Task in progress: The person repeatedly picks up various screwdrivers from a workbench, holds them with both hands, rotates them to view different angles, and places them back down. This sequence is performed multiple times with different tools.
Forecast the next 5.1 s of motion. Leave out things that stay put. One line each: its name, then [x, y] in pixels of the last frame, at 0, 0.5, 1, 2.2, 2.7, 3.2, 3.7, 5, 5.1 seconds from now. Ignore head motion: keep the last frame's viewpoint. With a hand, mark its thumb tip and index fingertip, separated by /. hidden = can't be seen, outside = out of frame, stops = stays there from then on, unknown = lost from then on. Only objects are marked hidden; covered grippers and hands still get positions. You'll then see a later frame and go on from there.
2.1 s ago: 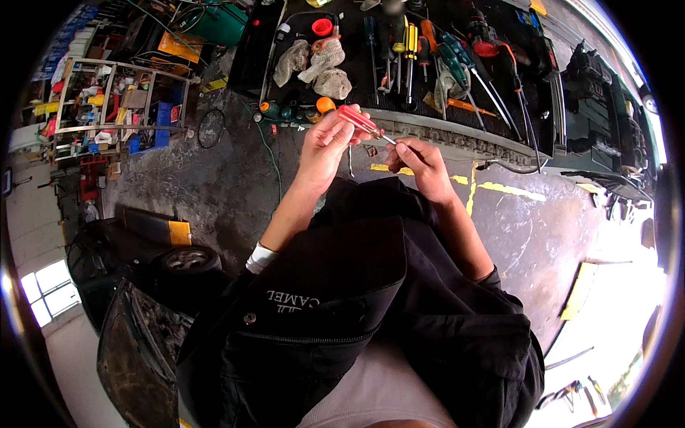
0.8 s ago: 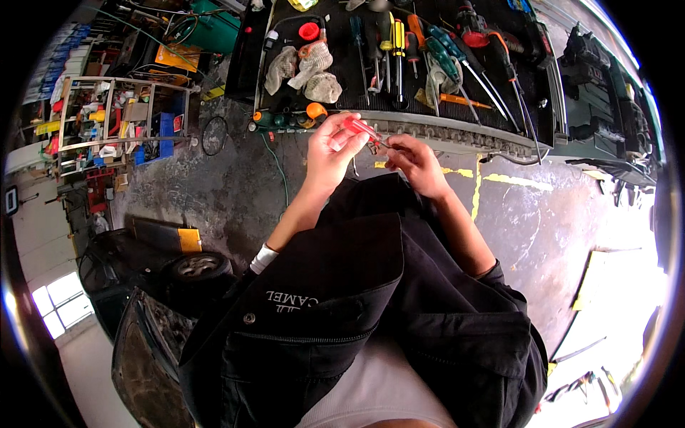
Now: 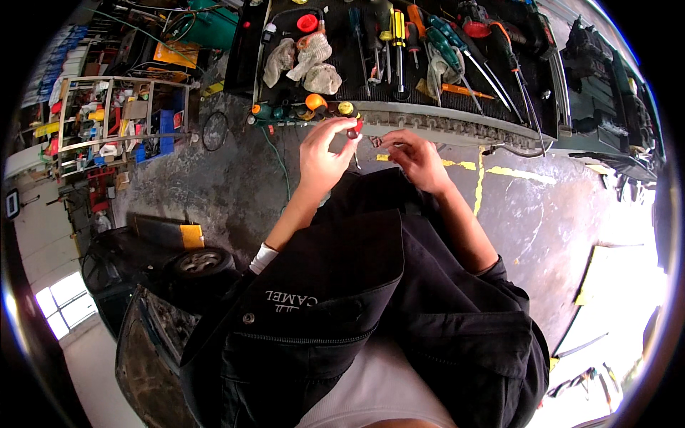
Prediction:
red-handled screwdriver: [355, 128] [353, 119] [362, 110] [362, 113] [364, 113] [357, 112] stops
translucent blue-handled screwdriver: [355, 27] [355, 27] [355, 27] [355, 27] [355, 27] [355, 27] [355, 27] [352, 51] [355, 55]
left hand: [356, 135]/[352, 122] [359, 125]/[352, 111] [361, 120]/[362, 104] [358, 115]/[359, 105] [357, 114]/[360, 109] [350, 112]/[352, 104] [308, 113]/[309, 99] [318, 98]/[321, 88] [319, 97]/[320, 85]
right hand: [392, 151]/[386, 140] [392, 153]/[387, 145] [389, 157]/[386, 149] [388, 159]/[385, 152] [389, 158]/[386, 150] [382, 135]/[379, 130] [367, 70]/[378, 65] [401, 85]/[402, 87] [407, 95]/[407, 97]

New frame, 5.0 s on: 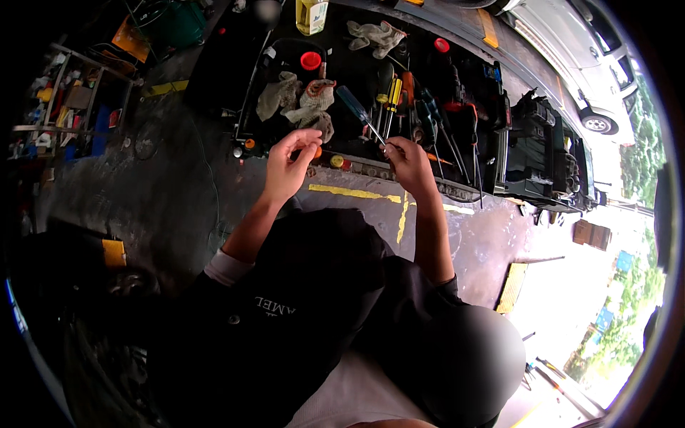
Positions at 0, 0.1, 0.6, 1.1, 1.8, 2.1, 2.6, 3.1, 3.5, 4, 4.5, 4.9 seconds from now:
translucent blue-handled screwdriver: [356, 108] [361, 115] [357, 149] [339, 152] [381, 155] [384, 170] [390, 172] [390, 175] [386, 179] [390, 178] [394, 180] [410, 177]
left hand: [314, 145]/[319, 135] [317, 146]/[320, 133] [332, 157]/[342, 142] [331, 158]/[339, 142] [370, 158]/[375, 146] [375, 171]/[377, 152] [360, 167]/[361, 159] [366, 179]/[365, 166] [364, 185]/[365, 166] [362, 179]/[366, 169] [369, 189]/[371, 164] [345, 181]/[349, 172]
right hand: [387, 147]/[385, 147] [392, 157]/[389, 157] [392, 187]/[390, 182] [376, 187]/[371, 187] [387, 174]/[383, 157] [390, 173]/[386, 158] [406, 170]/[400, 158] [404, 180]/[399, 162] [398, 183]/[398, 157] [393, 183]/[391, 164] [397, 186]/[395, 166] [418, 182]/[417, 163]

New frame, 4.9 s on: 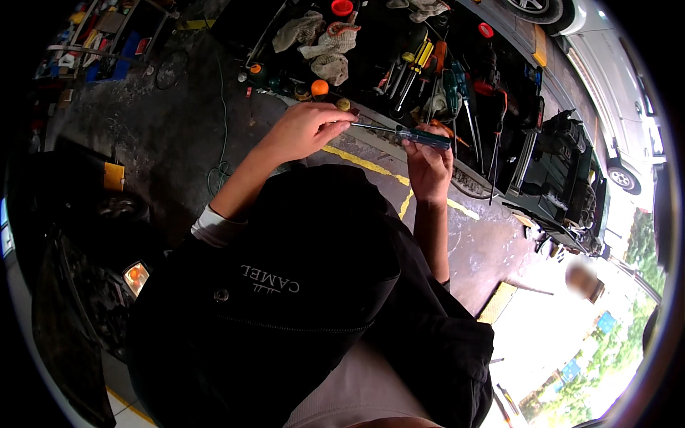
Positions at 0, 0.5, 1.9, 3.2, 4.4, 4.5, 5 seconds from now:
translucent blue-handled screwdriver: [417, 136] [416, 133] [393, 117] [374, 115] [365, 116] stops
left hand: [346, 127]/[353, 119] [341, 134]/[344, 123] [345, 134]/[350, 134] [359, 139]/[359, 127] [358, 138]/[360, 134] [353, 138]/[358, 133] [348, 117]/[360, 116]
right hand: [426, 147]/[430, 127] [426, 140]/[434, 122] [389, 124]/[395, 98] [371, 121]/[376, 103] [366, 124]/[375, 110] [367, 125]/[376, 110] [391, 128]/[394, 121]

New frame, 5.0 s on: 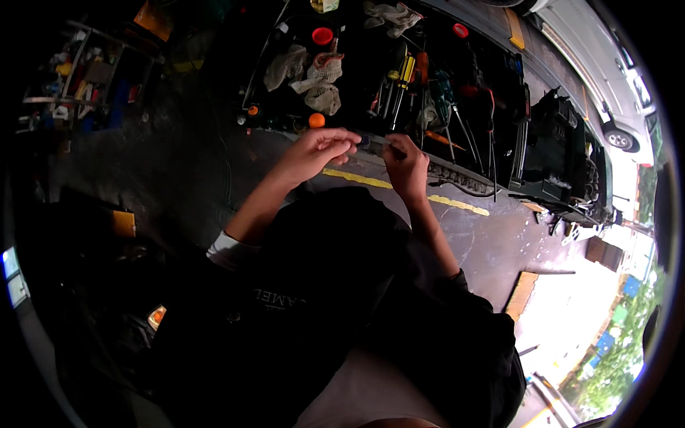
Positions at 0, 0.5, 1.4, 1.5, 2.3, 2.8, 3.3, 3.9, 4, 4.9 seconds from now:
black screwdriver with red grip inserts: [386, 64] [386, 64] [380, 67] [378, 66] [414, 114] [422, 154] [429, 157] [432, 165] [429, 165] [418, 175]
left hand: [348, 144]/[358, 140] [373, 101]/[366, 95] [369, 93]/[357, 90] [367, 92]/[356, 91] [378, 148]/[378, 148] [382, 186]/[382, 185] [388, 190]/[386, 189] [388, 185]/[392, 178] [389, 169]/[392, 160] [399, 169]/[401, 159]
right hand: [389, 147]/[390, 139] [393, 165]/[393, 158] [402, 177]/[402, 172] [401, 177]/[400, 172] [400, 167]/[397, 162] [428, 155]/[420, 141] [427, 158]/[425, 142] [421, 164]/[428, 147] [412, 168]/[425, 149] [393, 179]/[410, 159]

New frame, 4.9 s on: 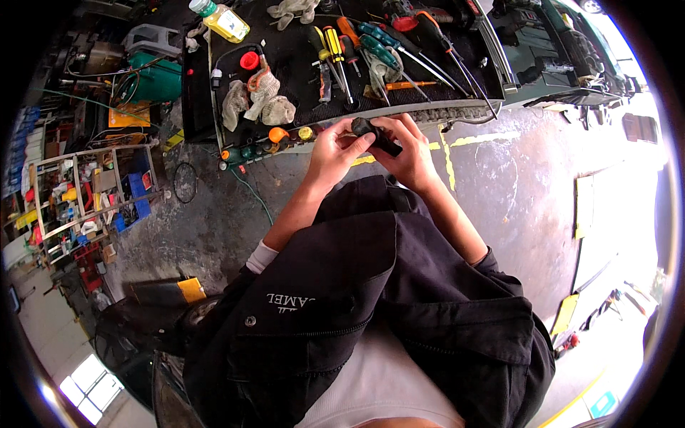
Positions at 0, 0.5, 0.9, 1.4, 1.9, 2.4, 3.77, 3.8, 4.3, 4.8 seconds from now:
black screwdriver with red grip inserts: [377, 137] [358, 136] [349, 139] [403, 124] [423, 122] [413, 135] [390, 126] [390, 126] [393, 114] [375, 112]
left hand: [371, 138]/[370, 127] [347, 134]/[348, 120] [337, 139]/[342, 121] [370, 162]/[367, 138] [379, 164]/[377, 157] [382, 178]/[373, 178] [358, 159]/[366, 163] [357, 156]/[367, 163] [360, 156]/[370, 164] [356, 153]/[364, 161]
right hand: [371, 150]/[375, 123] [373, 150]/[375, 125] [371, 158]/[366, 141] [391, 138]/[388, 127] [416, 131]/[406, 122] [403, 152]/[394, 143] [377, 140]/[377, 129] [378, 140]/[378, 128] [381, 131]/[381, 118] [366, 126]/[366, 112]

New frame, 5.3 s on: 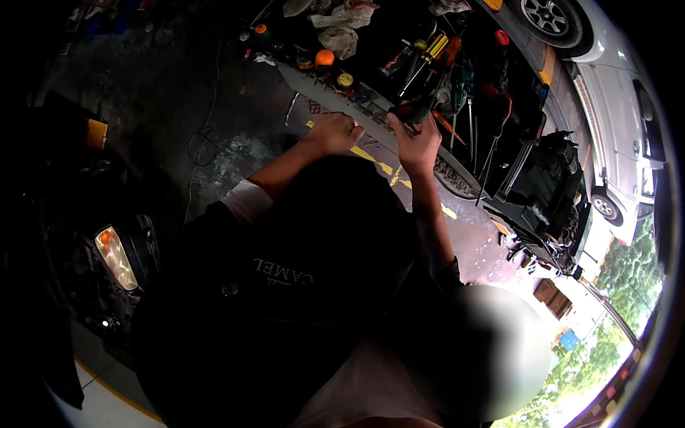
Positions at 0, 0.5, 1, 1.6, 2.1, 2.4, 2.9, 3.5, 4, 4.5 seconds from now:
black screwdriver with red grip inserts: [410, 111] [403, 109] [405, 109] [387, 115] [386, 114] [388, 114] [392, 113] [403, 114] stops
left hand: [357, 128]/[351, 137] [356, 133]/[352, 147] [356, 133]/[343, 146] [356, 132]/[360, 131] [366, 134]/[367, 126] [373, 131]/[374, 126] [369, 124]/[374, 114] [380, 95]/[386, 86] [408, 77]/[392, 72] [404, 63]/[392, 62]
right hand: [391, 116]/[401, 111] [386, 113]/[402, 109] [391, 114]/[408, 103] [383, 120]/[397, 104] [382, 121]/[399, 102] [381, 121]/[398, 103] [383, 120]/[398, 104] [382, 125]/[399, 103] [397, 138]/[404, 126] [408, 138]/[414, 129]

